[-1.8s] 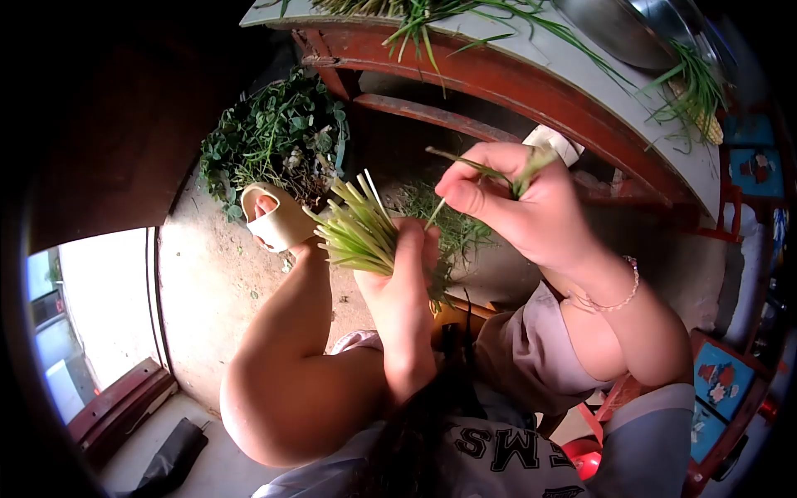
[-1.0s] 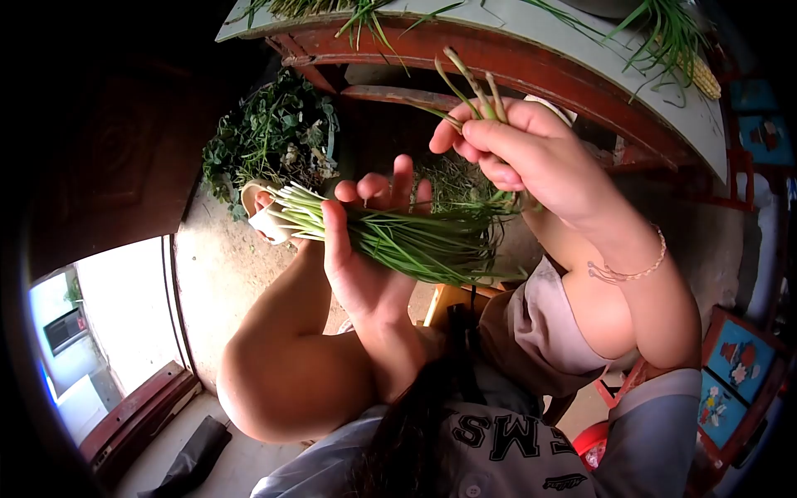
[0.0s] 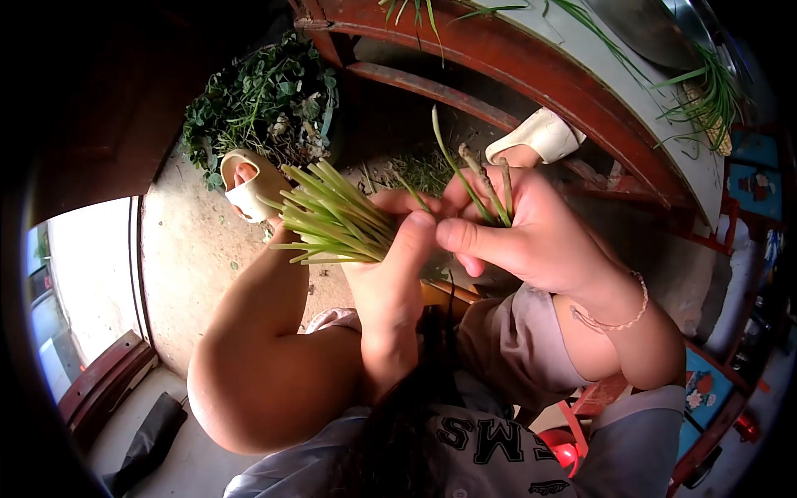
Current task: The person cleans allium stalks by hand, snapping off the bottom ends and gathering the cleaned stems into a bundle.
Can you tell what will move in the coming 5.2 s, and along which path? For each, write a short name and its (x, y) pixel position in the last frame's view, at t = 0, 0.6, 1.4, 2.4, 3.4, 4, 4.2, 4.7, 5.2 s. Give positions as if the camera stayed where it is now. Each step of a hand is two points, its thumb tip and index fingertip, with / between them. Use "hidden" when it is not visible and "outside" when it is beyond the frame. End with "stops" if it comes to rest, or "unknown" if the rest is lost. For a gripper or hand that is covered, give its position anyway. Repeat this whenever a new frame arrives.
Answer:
bundle of cleaned green allium stalks: (351, 227) (276, 187) (369, 190) (347, 197) (360, 200) (344, 197) (350, 201) (343, 205) (335, 205)
few allium stalks with brownish ends: (498, 212) (568, 156) (513, 195) (544, 194) (570, 139) (552, 142) (527, 165) (515, 174) (532, 135)
thin green allium stalk: (456, 169) (547, 101) (438, 172) (423, 166) (456, 171) (430, 159) (433, 151) (430, 155) (436, 163)
left hand: (421, 217)/(416, 208) (251, 140)/(256, 133) (448, 188)/(436, 172) (445, 201)/(426, 175) (443, 204)/(431, 190) (416, 195)/(411, 187) (424, 198)/(418, 189) (419, 197)/(417, 192) (408, 198)/(412, 197)
right hand: (442, 232)/(448, 228) (546, 121)/(528, 146) (467, 204)/(450, 211) (462, 201)/(467, 207) (501, 112)/(508, 125) (476, 149)/(478, 137) (436, 181)/(438, 175) (438, 175)/(441, 180) (459, 131)/(462, 142)

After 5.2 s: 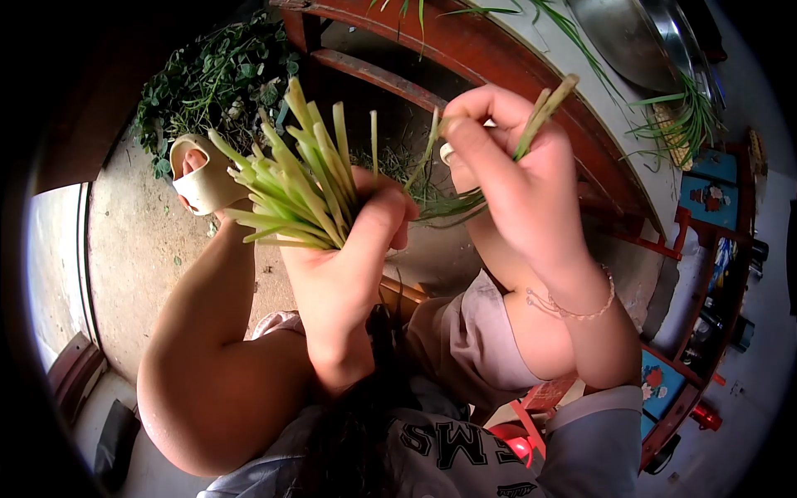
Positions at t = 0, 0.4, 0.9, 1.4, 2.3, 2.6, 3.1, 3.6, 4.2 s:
bundle of cleaned green allium stalks: (308, 199) (301, 196) (324, 197) (345, 202) (297, 195) (276, 199) (267, 200) (283, 204) (268, 256)
few allium stalks with brownish ends: (526, 141) (551, 140) (527, 159) (508, 156) (418, 179) (416, 191) (428, 177) (448, 181) (424, 195)
thin green allium stalk: (423, 159) (411, 160) (414, 171) (382, 154) hidden hidden hidden hidden hidden
thick green allium stalk: hidden hidden hidden hidden (391, 139) (361, 166) (365, 154) (383, 154) (353, 177)
left hand: (391, 195)/(395, 195) (371, 193)/(381, 188) (398, 198)/(398, 186) (415, 203)/(404, 154) (400, 193)/(382, 169) (380, 193)/(368, 178) (367, 188)/(360, 172) (392, 208)/(377, 186) (304, 189)/(299, 181)
right hand: (450, 128)/(451, 140) (522, 82)/(516, 119) (421, 161)/(418, 161) (390, 181)/(394, 167) (394, 202)/(363, 179) (401, 211)/(378, 204) (392, 188)/(389, 195) (405, 197)/(410, 197) (405, 208)/(404, 206)

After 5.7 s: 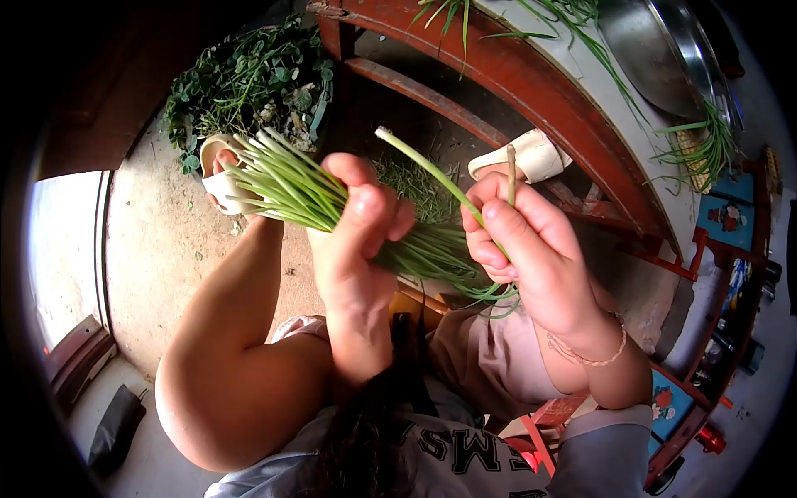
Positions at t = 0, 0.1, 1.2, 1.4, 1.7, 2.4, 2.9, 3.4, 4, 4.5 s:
bundle of cleaned green allium stalks: (334, 209) (319, 203) (312, 235) (279, 224) (260, 194) (304, 203) (275, 257) (282, 257) (330, 243) (344, 242)
few allium stalks with brownish ends: (511, 202) (503, 204) (486, 219) (490, 215) (498, 206) (480, 197) (460, 216) (507, 186) (536, 244) (522, 216)
thick green allium stalk: (442, 178) (429, 186) (409, 205) (415, 206) (432, 198) (412, 191) (394, 235) (392, 231) (457, 249) (463, 245)
left hand: (357, 192)/(363, 165) (399, 201)/(394, 180) (383, 191)/(390, 205) (337, 178)/(348, 189) (309, 164)/(317, 172) (383, 185)/(384, 167) (351, 248)/(377, 205) (384, 241)/(399, 218) (446, 265)/(437, 233) (461, 261)/(453, 238)
right hand: (491, 205)/(472, 220) (484, 207)/(464, 223) (460, 225)/(452, 250) (464, 225)/(458, 247) (474, 215)/(467, 240) (463, 200)/(453, 233) (434, 219)/(424, 247) (472, 187)/(453, 191) (467, 257)/(463, 239) (478, 211)/(467, 233)

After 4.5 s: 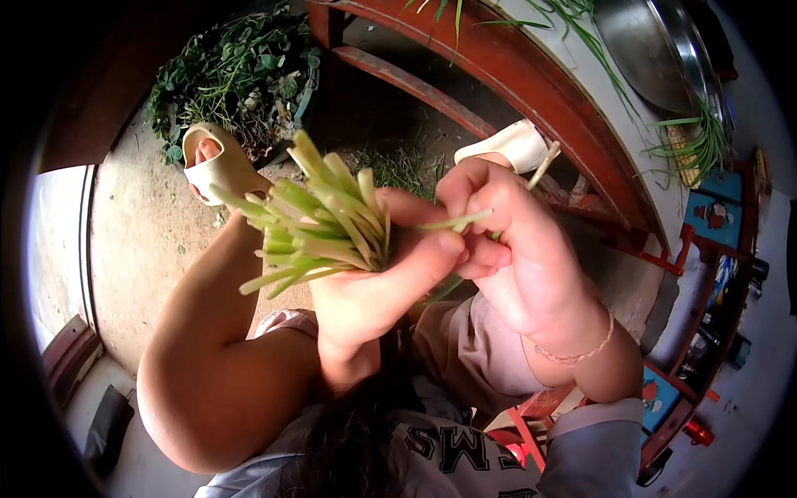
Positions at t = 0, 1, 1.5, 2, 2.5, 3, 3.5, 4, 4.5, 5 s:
bundle of cleaned green allium stalks: (330, 227) (365, 187) (337, 201) (307, 182) (349, 204) (352, 204) (336, 190) (322, 178) (314, 202) (337, 207)
few allium stalks with brownish ends: (521, 199) (522, 149) (505, 191) (485, 195) (474, 194) (475, 189) (454, 182) (435, 176) (434, 176) (468, 196)
left hand: (455, 246)/(446, 223) (434, 197)/(445, 198) (284, 152)/(322, 140) (381, 163)/(399, 162) (457, 226)/(437, 205) (447, 218)/(429, 195) (417, 211)/(405, 194) (397, 201)/(386, 183) (406, 212)/(394, 195) (421, 225)/(415, 212)
right hand: (475, 193)/(462, 217) (477, 155)/(452, 113) (489, 204)/(470, 168) (479, 207)/(478, 176) (481, 206)/(475, 178) (478, 198)/(479, 195) (594, 108)/(585, 112) (441, 183)/(440, 175) (431, 192)/(438, 194) (464, 204)/(471, 200)

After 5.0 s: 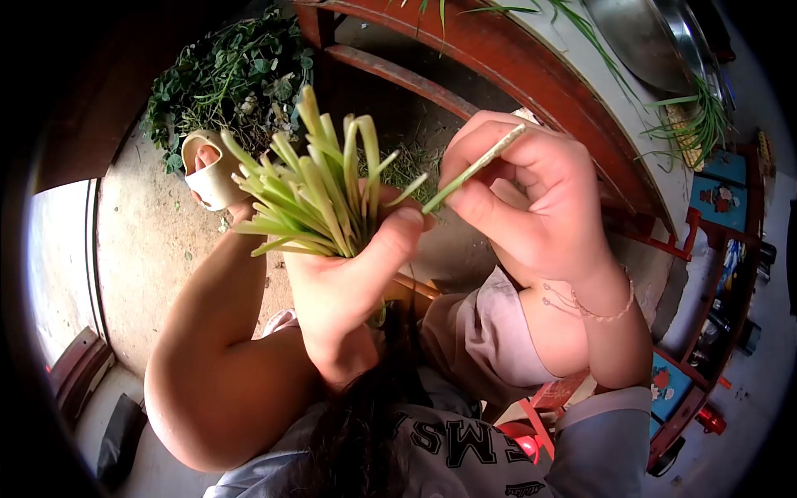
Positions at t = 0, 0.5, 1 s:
bundle of cleaned green allium stalks: (324, 203) (312, 196) (289, 185)
few allium stalks with brownish ends: (455, 184) (436, 169) (397, 150)
left hand: (409, 216)/(403, 204) (390, 203)/(385, 189) (366, 190)/(362, 182)
right hand: (450, 192)/(458, 188) (527, 110)/(525, 116) (482, 118)/(471, 124)

